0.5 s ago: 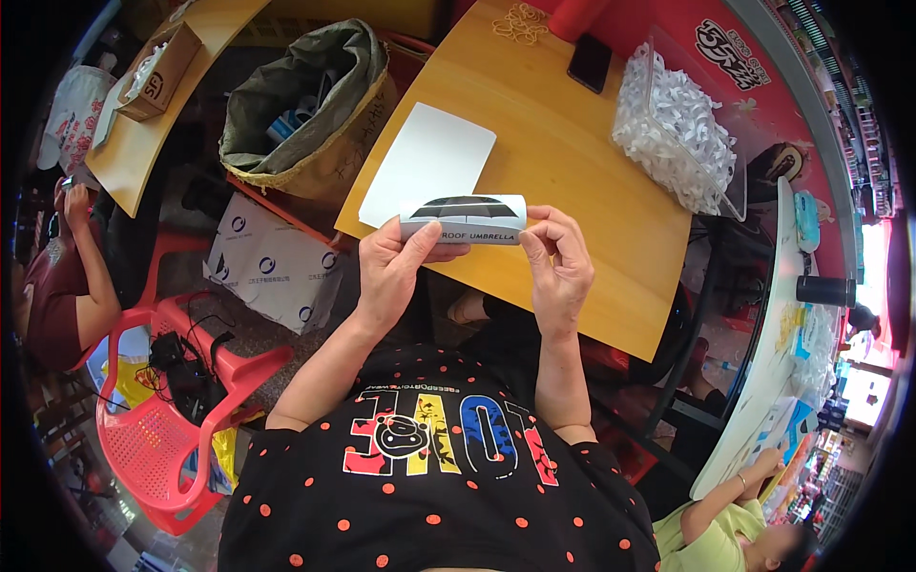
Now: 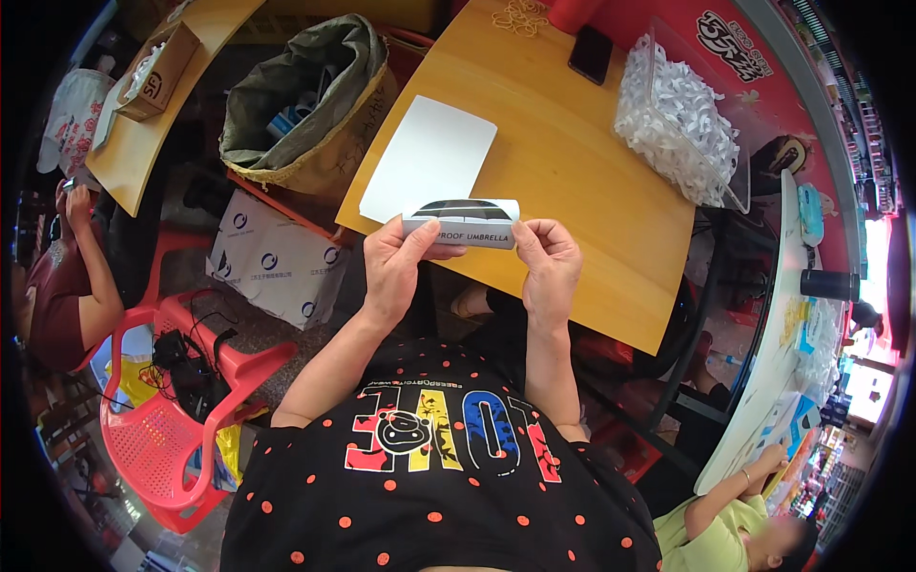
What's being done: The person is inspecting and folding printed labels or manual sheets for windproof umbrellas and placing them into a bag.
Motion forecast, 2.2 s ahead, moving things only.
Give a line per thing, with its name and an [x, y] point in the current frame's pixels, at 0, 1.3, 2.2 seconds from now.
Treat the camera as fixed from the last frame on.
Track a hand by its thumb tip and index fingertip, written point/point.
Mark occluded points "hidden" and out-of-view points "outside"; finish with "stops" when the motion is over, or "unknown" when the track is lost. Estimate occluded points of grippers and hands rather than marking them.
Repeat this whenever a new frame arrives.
folded printed umbrella label: [461, 225] [415, 271] [274, 94]
left hand: [432, 222]/[448, 219] [366, 272]/[391, 275] [241, 105]/[255, 90]
right hand: [521, 227]/[521, 228] [656, 484]/[642, 445] outside

